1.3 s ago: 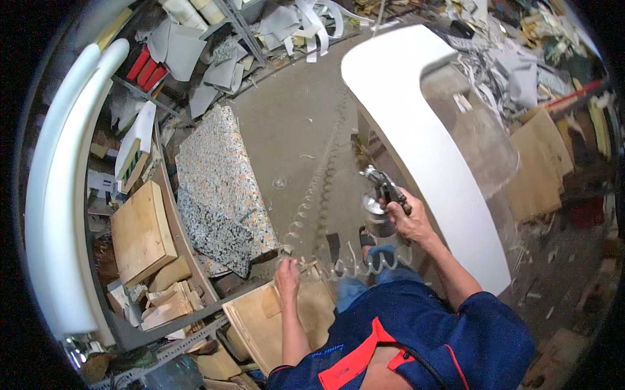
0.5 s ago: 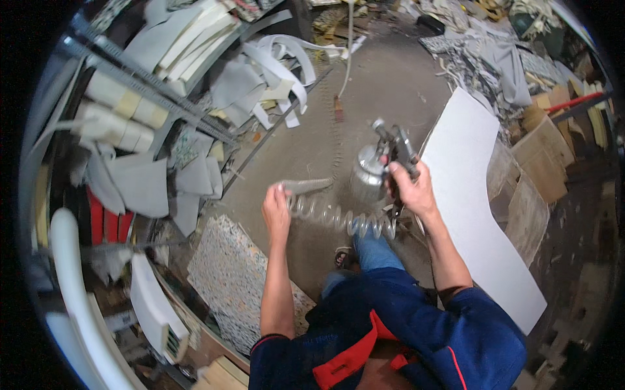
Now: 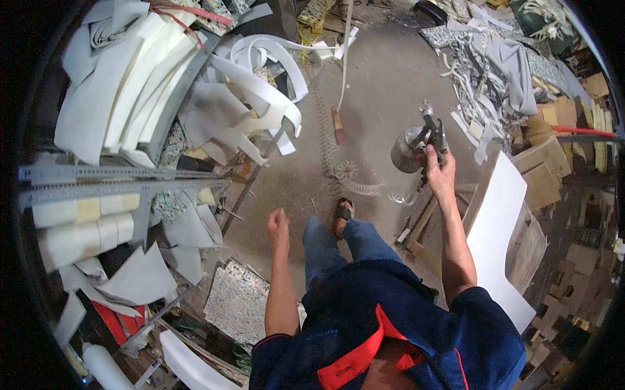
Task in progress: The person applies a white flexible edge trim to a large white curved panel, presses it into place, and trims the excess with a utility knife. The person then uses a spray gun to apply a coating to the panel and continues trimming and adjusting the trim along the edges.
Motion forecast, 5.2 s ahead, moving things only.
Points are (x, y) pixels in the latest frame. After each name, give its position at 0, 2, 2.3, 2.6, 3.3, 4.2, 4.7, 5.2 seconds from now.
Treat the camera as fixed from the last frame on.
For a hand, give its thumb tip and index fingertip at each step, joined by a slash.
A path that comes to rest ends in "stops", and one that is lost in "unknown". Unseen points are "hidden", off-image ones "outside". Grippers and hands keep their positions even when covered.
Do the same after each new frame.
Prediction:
metal spray gun: (418, 146) (356, 90) stops
clear coiled air hose: (344, 175) (330, 123) stops
wide white foam trim strip: (273, 57) (273, 57) (273, 57) (260, 75) (248, 47) (331, 326) (342, 362) (364, 384)
long white foam strip: (256, 90) (239, 89) (217, 94) (200, 93) (359, 138) stops
left hand: (281, 210)/(281, 210) (260, 99)/(260, 105) (212, 117)/(209, 122) (186, 138)/(177, 135) (236, 92)/(233, 93) (215, 216)/(227, 209) (250, 204)/(279, 193) (362, 361)/(360, 358)
right hand: (429, 149)/(427, 142) (274, 96)/(277, 99) (254, 90)/(265, 84) (245, 83)/(252, 83) (246, 66)/(246, 63) outside/(359, 383) outside outside

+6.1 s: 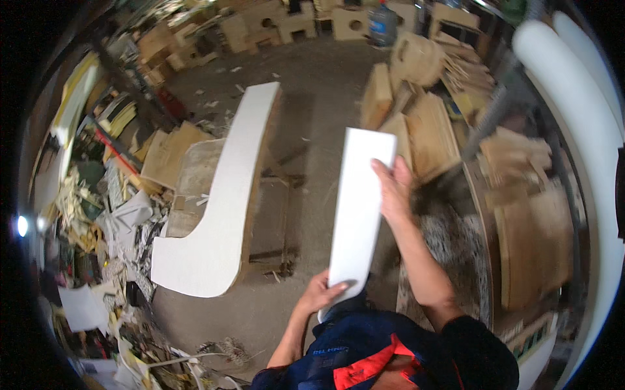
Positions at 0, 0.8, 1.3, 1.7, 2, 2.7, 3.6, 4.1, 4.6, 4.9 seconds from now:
wide white foam trim strip: (356, 219) (338, 103) (319, 74) (305, 63) (292, 64) (299, 63) (289, 58) stops
left hand: (343, 283)/(348, 273) (340, 147)/(337, 152) (328, 106)/(325, 111) (311, 84)/(309, 89) (303, 80)/(302, 84) (306, 58)/(306, 63) (309, 64)/(309, 68) (307, 64)/(307, 68) (314, 72)/(315, 81) (315, 64)/(315, 68)
right hand: (375, 162)/(377, 159) (354, 59)/(353, 55) (323, 46)/(322, 46) (309, 40)/(308, 40) (287, 43)/(286, 46) (273, 51)/(271, 54) (272, 50)/(270, 53) (261, 54)/(260, 57) stops

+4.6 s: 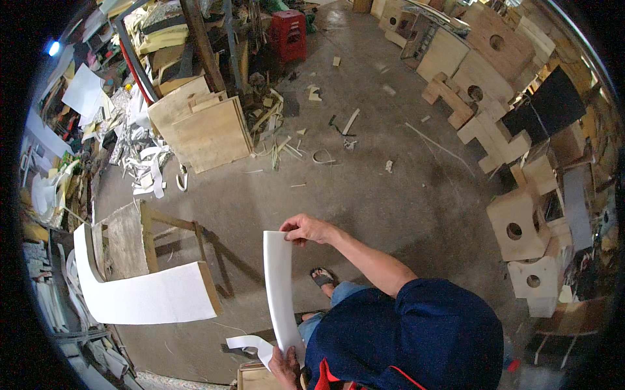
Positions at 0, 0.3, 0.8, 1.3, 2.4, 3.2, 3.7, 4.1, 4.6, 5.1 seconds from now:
wide white foam trim strip: (281, 304) (281, 306) (281, 306) (280, 306) (280, 307) (288, 324) (283, 327) (266, 324) (243, 311) (235, 309)
left hand: (280, 350)/(278, 343) (289, 354)/(286, 351) (296, 352)/(288, 350) (296, 350)/(291, 351) (296, 352)/(291, 351) (303, 351)/(295, 349) (301, 354)/(292, 352) (289, 353)/(280, 349) (271, 346)/(262, 344) (260, 344)/(252, 341)
right hand: (285, 239)/(281, 237) (283, 242)/(279, 240) (280, 241)/(275, 240) (276, 241)/(271, 240) (275, 244)/(271, 242) (278, 240)/(273, 238) (267, 247)/(262, 245) (247, 254)/(244, 253) (223, 262)/(219, 260) (218, 262)/(213, 259)

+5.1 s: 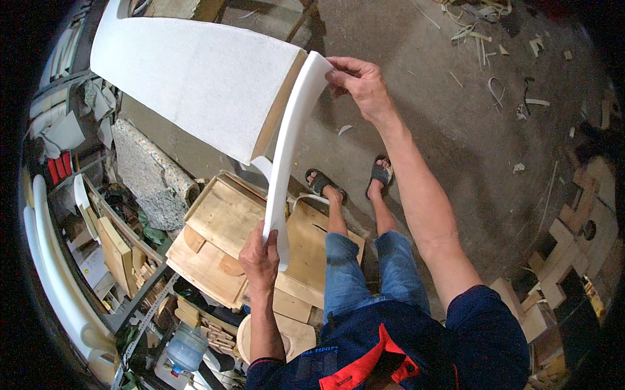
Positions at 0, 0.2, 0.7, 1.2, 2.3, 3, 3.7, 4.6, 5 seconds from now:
wide white foam trim strip: (283, 166) (284, 166) (279, 162) (278, 159) (275, 160) (276, 156) (269, 162) (264, 170) (259, 175)
left hand: (272, 233)/(265, 221) (273, 231)/(267, 220) (271, 229)/(264, 217) (269, 227)/(263, 215) (267, 227)/(260, 217) (264, 223)/(258, 211) (260, 219)/(254, 208) (252, 222)/(250, 204) (249, 220)/(247, 204)
right hand: (327, 75)/(322, 63) (324, 74)/(319, 62) (320, 72)/(315, 60) (318, 69)/(313, 58) (314, 70)/(308, 56) (314, 71)/(331, 44) (278, 109)/(318, 57) (295, 88)/(325, 46) (295, 92)/(329, 47)

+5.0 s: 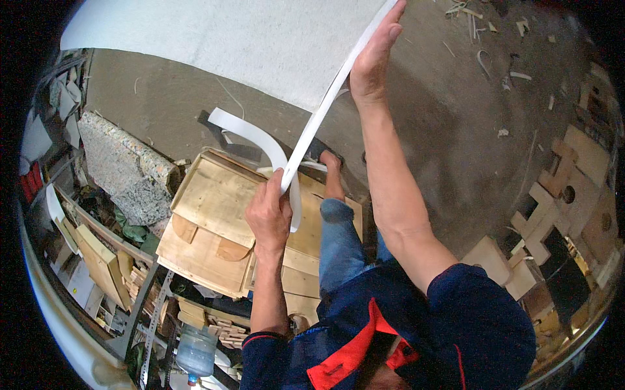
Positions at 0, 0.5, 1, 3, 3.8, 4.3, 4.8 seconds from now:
wide white foam trim strip: (312, 129) (314, 125) (307, 132) (196, 101) (177, 90) (166, 72) (163, 66)
left hand: (280, 190)/(280, 169) (283, 191)/(284, 171) (283, 190)/(272, 167) (122, 123)/(127, 113) (128, 92)/(134, 86) (123, 73)/(122, 69) (123, 67)/(121, 63)
right hand: (387, 35)/(403, 2) (394, 34)/outside (334, 105)/(342, 61) (279, 148)/(328, 123) (270, 123)/(326, 115) (245, 106)/(310, 102) (225, 95)/(295, 92)

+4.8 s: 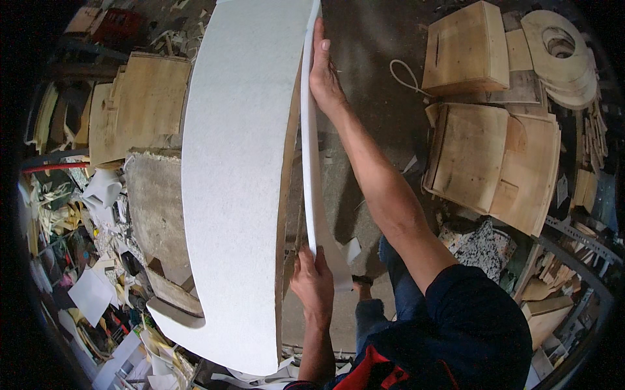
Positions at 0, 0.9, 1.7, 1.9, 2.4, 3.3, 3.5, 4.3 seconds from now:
wide white foam trim strip: (311, 161) (301, 186) (310, 205) (312, 219) (313, 243) (302, 253) (297, 252) (290, 264)
left hand: (317, 251)/(311, 254) (306, 257)/(302, 253) (344, 277)/(333, 270) (342, 303)/(331, 298) (326, 311)/(313, 304) (311, 315)/(301, 310) (308, 315)/(298, 312) (299, 315)/(289, 312)
right hand: (323, 48)/(314, 22) (308, 99)/(307, 64) (302, 119)/(304, 81) (304, 132)/(303, 88) unknown

